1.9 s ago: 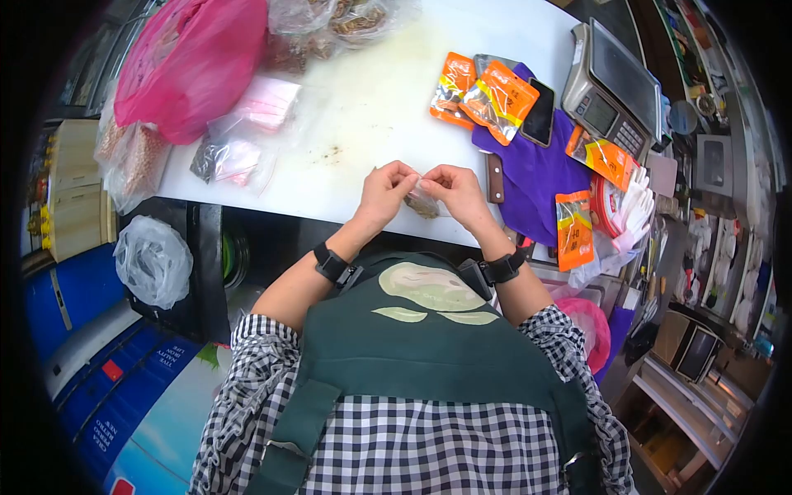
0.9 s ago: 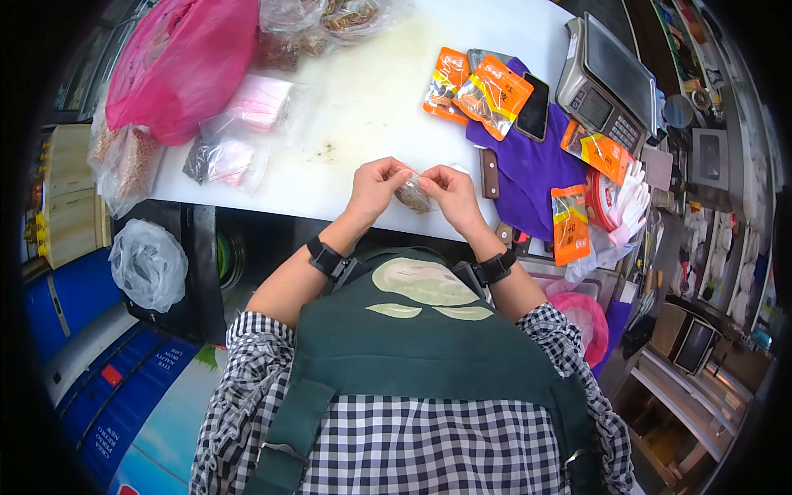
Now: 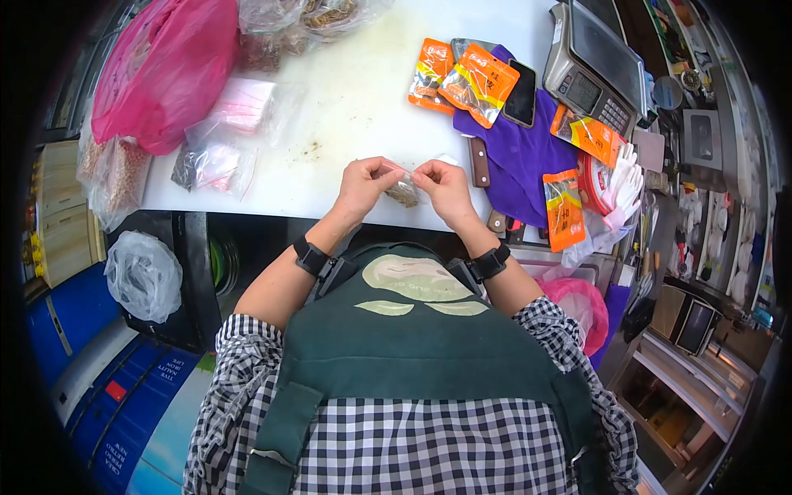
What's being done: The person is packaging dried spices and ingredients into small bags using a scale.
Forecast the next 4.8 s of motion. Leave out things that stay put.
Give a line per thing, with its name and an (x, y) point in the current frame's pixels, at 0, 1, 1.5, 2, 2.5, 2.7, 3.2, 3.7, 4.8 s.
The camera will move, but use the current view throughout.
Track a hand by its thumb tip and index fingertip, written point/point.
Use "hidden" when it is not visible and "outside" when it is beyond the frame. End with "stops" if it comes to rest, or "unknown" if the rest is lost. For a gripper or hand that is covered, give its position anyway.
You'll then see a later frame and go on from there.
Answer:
small zip bag of dried leaves: (402, 189) (403, 191) (403, 190) (399, 190) (399, 188) (401, 190) (405, 191) (388, 182) (193, 155)
right hand: (412, 176)/(413, 177) (408, 178)/(411, 181) (418, 185)/(420, 184) (406, 181)/(411, 174) (414, 185)/(418, 182) (419, 191)/(423, 187) (417, 190)/(422, 189) (420, 192)/(425, 195) (199, 136)/(210, 136)

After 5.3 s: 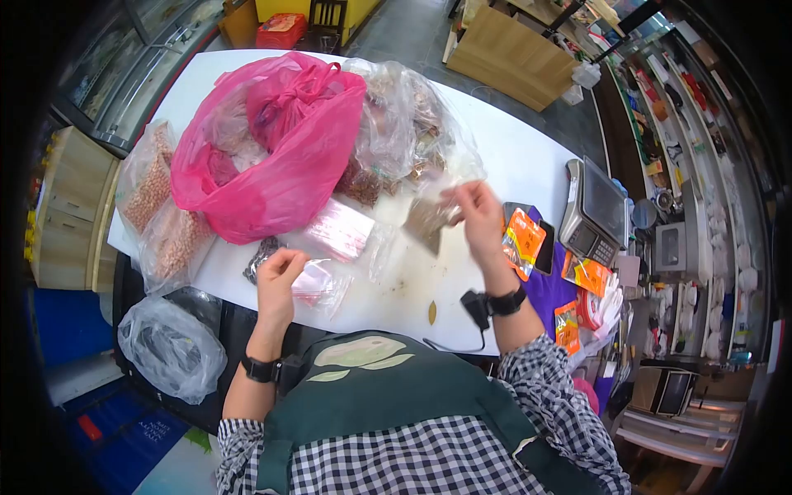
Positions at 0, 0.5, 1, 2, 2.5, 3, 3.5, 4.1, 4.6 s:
large clear plastic bag of spice packets: (411, 126) (411, 126) (433, 119) (425, 146) (412, 144) (408, 150) (415, 153) stops
small clear zip bag for star anise: hidden hidden hidden hidden hidden (312, 288) (337, 294) (345, 296) (348, 292)
left hand: (304, 256)/(309, 261) (318, 275)/(317, 262) (393, 168)/(395, 126) (335, 262)/(331, 238) (304, 310)/(300, 295) (304, 291)/(303, 281) (329, 284)/(332, 285) (344, 277)/(344, 280) (340, 273)/(342, 277)
right hand: (454, 188)/(450, 193) (471, 136)/(483, 132) (511, 137)/(505, 140) (391, 214)/(397, 203) (372, 183)/(374, 182) (394, 209)/(398, 206) (337, 292)/(334, 278) (345, 295)/(348, 282) (351, 280)/(347, 283)

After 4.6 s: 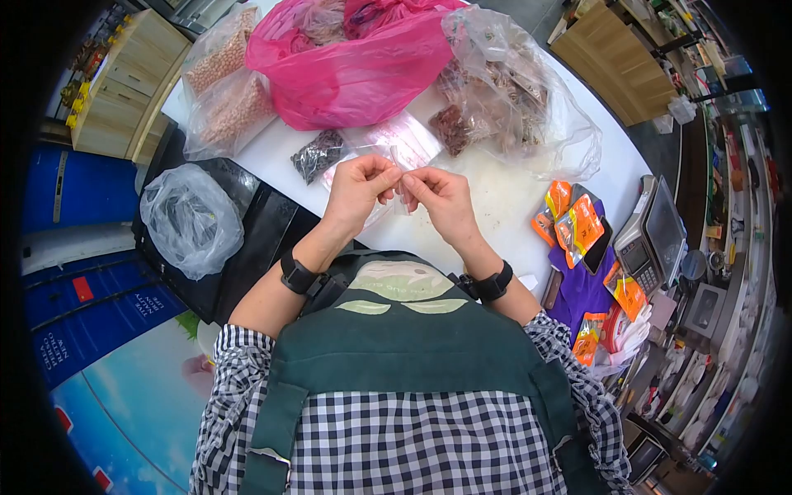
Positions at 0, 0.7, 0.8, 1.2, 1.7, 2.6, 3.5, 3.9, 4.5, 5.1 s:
thin clear bag of star anise: (450, 129) (450, 129) (450, 129) (450, 129) (450, 129) (447, 142) (419, 219) (418, 236) (405, 231) (393, 219)
small clear zip bag for star anise: (398, 193) (407, 188) (407, 183) (408, 175) (412, 177) (379, 180) hidden hidden hidden hidden
left hand: (397, 170)/(398, 176) (404, 164)/(398, 175) (406, 167)/(400, 180) (396, 172)/(386, 173) (385, 179)/(399, 166) (356, 171)/(372, 150) (389, 191)/(404, 167) (402, 207)/(421, 197) (397, 215)/(404, 206) (372, 184)/(387, 190)
right hand: (406, 181)/(400, 183) (413, 173)/(416, 173) (412, 174)/(416, 176) (422, 169)/(428, 168) (429, 165)/(434, 165) (467, 131)/(464, 129) (404, 187)/(410, 190) (408, 199)/(414, 203) (411, 200)/(410, 195) (417, 187)/(430, 197)

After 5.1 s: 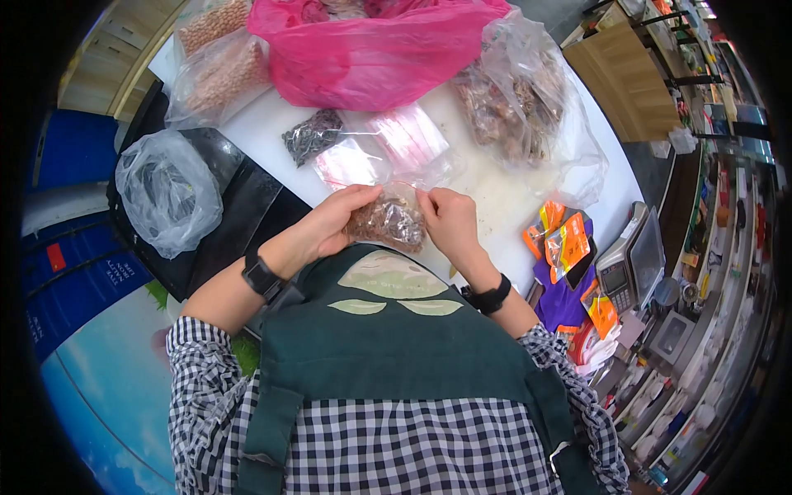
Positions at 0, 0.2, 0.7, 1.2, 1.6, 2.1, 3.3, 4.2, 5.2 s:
thin clear bag of star anise: (389, 219) (390, 240) (396, 239) (399, 246) (399, 250) (399, 253) (399, 252) (412, 257) (418, 233)
left hand: (374, 183)/(388, 190) (382, 205)/(398, 217) (389, 227)/(391, 230) (394, 231)/(397, 226) (385, 219)/(382, 219) (389, 217)/(386, 213) (379, 221)/(376, 212) (405, 221)/(398, 216) (408, 209)/(405, 215)
right hand: (420, 190)/(431, 201) (417, 209)/(423, 232) (418, 219)/(420, 242) (417, 232)/(421, 252) (415, 232)/(417, 253) (413, 234)/(423, 256) (424, 234)/(427, 246) (421, 217)/(427, 207) (423, 257)/(420, 212)

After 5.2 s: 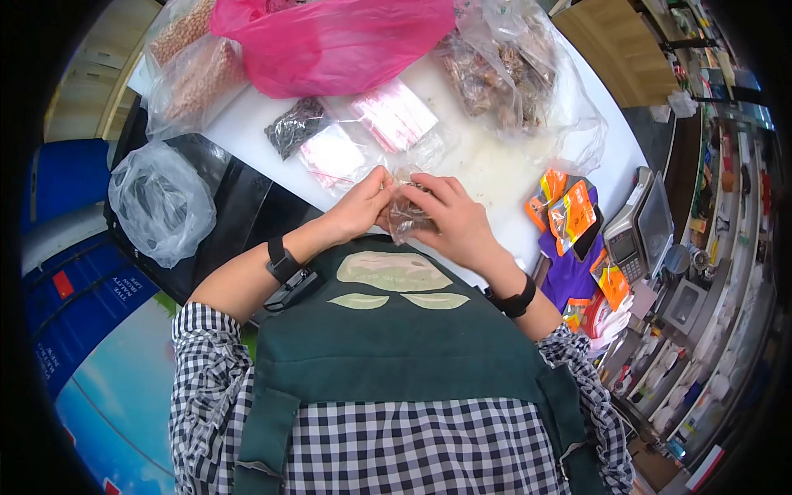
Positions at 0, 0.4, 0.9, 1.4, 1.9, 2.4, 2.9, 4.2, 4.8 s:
thin clear bag of star anise: (406, 213) (431, 200) (412, 198) (399, 211) (402, 214) (406, 226) (406, 222) (398, 224) (402, 217)
small clear zip bag for star anise: hidden (396, 188) (392, 182) (389, 186) (394, 192) (397, 204) (397, 199) (389, 204) (393, 198)
left hand: (395, 189)/(393, 196) (388, 183)/(384, 184) (384, 181)/(390, 162) (383, 187)/(392, 169) (387, 190)/(399, 171) (390, 194)/(402, 177) (393, 193)/(403, 180) (387, 193)/(384, 198) (391, 184)/(393, 190)
right hand: (415, 238)/(405, 191) (439, 207)/(421, 176) (441, 206)/(408, 181) (425, 227)/(403, 205) (430, 230)/(414, 221) (434, 228)/(420, 224) (436, 230)/(418, 230) (440, 230)/(416, 232) (446, 223)/(422, 223)

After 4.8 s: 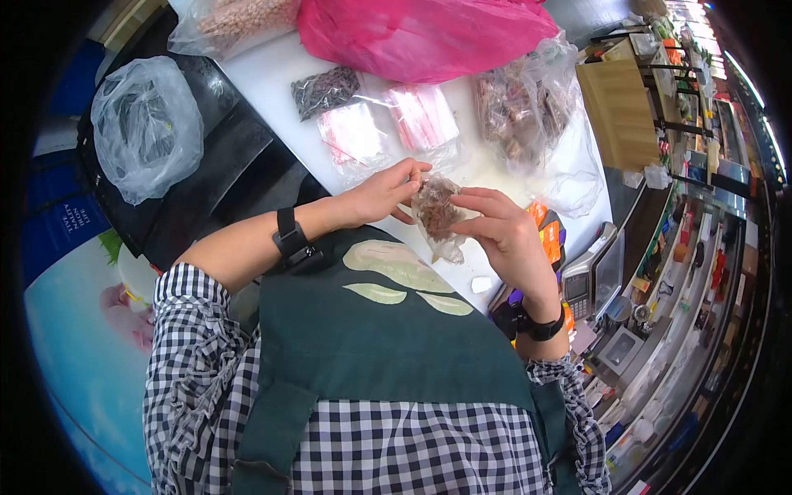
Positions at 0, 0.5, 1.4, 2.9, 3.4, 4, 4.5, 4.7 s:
thin clear bag of star anise: (438, 215) (436, 219) (461, 218) (497, 225) (528, 211) (519, 215) stops
small clear zip bag for star anise: (417, 194) (415, 193) (422, 195) (432, 189) (430, 182) (435, 185) stops
right hand: (476, 231)/(459, 226) (471, 237)/(459, 231) (502, 228)/(487, 221) (520, 242)/(520, 238) (534, 243)/(535, 240) (499, 213)/(506, 197) (449, 191)/(448, 186) (455, 192)/(455, 191)

